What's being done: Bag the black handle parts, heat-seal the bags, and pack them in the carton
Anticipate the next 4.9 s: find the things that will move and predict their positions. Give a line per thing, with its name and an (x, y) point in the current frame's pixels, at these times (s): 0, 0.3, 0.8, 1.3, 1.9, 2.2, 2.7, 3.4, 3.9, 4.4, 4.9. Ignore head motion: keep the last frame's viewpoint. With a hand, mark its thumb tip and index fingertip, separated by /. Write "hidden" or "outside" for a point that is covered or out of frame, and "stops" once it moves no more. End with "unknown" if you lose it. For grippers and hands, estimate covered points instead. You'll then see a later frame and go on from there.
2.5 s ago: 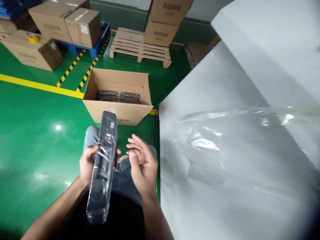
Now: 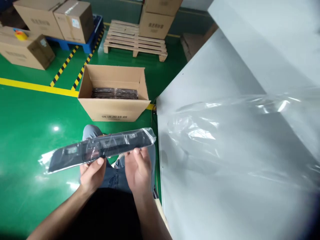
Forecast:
black handle part: (99, 148) (130, 145) (126, 164) (122, 164) (122, 160) (112, 169) (106, 148) (100, 121) (108, 137) (109, 153) (116, 163)
clear plastic bag: (98, 149) (132, 145) (126, 162) (123, 162) (124, 159) (112, 169) (106, 148) (102, 124) (111, 141) (114, 158) (118, 170)
left hand: (101, 152)/(99, 139) (103, 157)/(121, 170) (120, 163)/(128, 169) (113, 162)/(124, 172) (113, 166)/(121, 167) (104, 171)/(110, 176) (99, 141)/(112, 160) (93, 131)/(109, 137) (103, 136)/(113, 141) (104, 147)/(114, 151) (110, 158)/(119, 164)
right hand: (133, 145)/(133, 132) (134, 137)/(143, 133) (131, 137)/(142, 138) (133, 142)/(139, 137) (145, 140)/(149, 127) (139, 151)/(146, 154) (133, 144)/(142, 145) (113, 159)/(113, 160) (123, 146)/(126, 136) (128, 138)/(129, 139) (135, 131)/(135, 137)

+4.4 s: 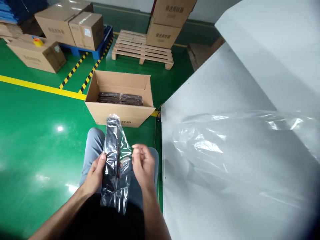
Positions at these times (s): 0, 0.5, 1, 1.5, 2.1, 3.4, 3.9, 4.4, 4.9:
black handle part: (111, 159) (117, 170) (118, 170) (117, 172) (110, 166) (110, 149) (109, 153) (113, 156) (116, 156)
clear plastic bag: (117, 164) (120, 177) (120, 176) (123, 177) (122, 171) (121, 151) (125, 155) (128, 161) (128, 159)
left hand: (107, 152)/(117, 157) (112, 164)/(120, 170) (115, 165)/(120, 164) (110, 161)/(116, 160) (107, 152)/(120, 162) (103, 138)/(113, 145) (103, 135)/(117, 143) (113, 152)/(119, 146) (108, 154)/(119, 144)
right hand: (132, 145)/(132, 146) (138, 138)/(138, 144) (141, 140)/(141, 141) (149, 138)/(144, 145) (155, 140)/(151, 148) (113, 168)/(119, 162) (133, 173)/(133, 164) (138, 173)/(138, 166) (144, 172)/(144, 163)

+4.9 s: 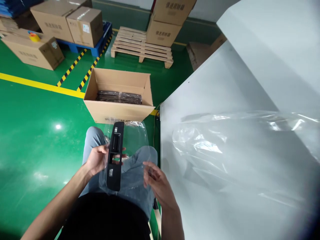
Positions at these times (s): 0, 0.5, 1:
black handle part: (115, 156) (113, 147) (109, 137)
clear plastic bag: (127, 159) (126, 145) (122, 141)
left hand: (108, 153)/(119, 144) (118, 147)/(117, 139) (114, 134)/(112, 129)
right hand: (145, 172)/(144, 163) (141, 166)/(142, 159) (125, 170)/(135, 160)

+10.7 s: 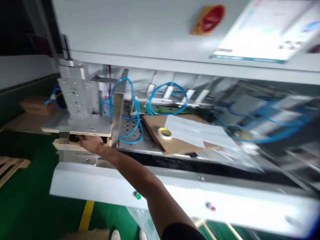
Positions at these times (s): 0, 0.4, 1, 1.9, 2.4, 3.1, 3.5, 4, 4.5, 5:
black handle part: hidden (112, 211) (168, 188) (176, 191) (172, 190) (170, 189) (172, 190) (170, 190) (174, 191) (168, 184)
clear plastic bag: hidden (112, 211) (169, 192) (177, 194) (172, 192) (170, 191) (172, 192) (170, 191) (174, 191) (169, 185)

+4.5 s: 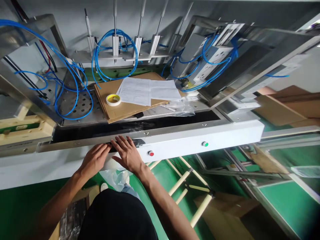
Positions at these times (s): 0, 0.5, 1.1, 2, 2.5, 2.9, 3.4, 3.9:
left hand: (105, 153)/(114, 146) (110, 147)/(110, 139) (111, 150)/(108, 148) unknown
right hand: (113, 155)/(111, 141) (119, 141)/(116, 136) (128, 154)/(126, 151) (149, 228)/(155, 205) unknown

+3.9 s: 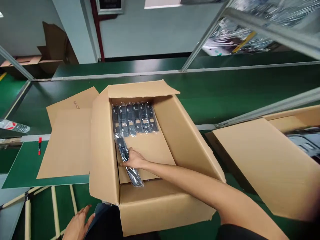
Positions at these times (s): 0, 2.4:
left hand: (91, 215)/(91, 206) outside

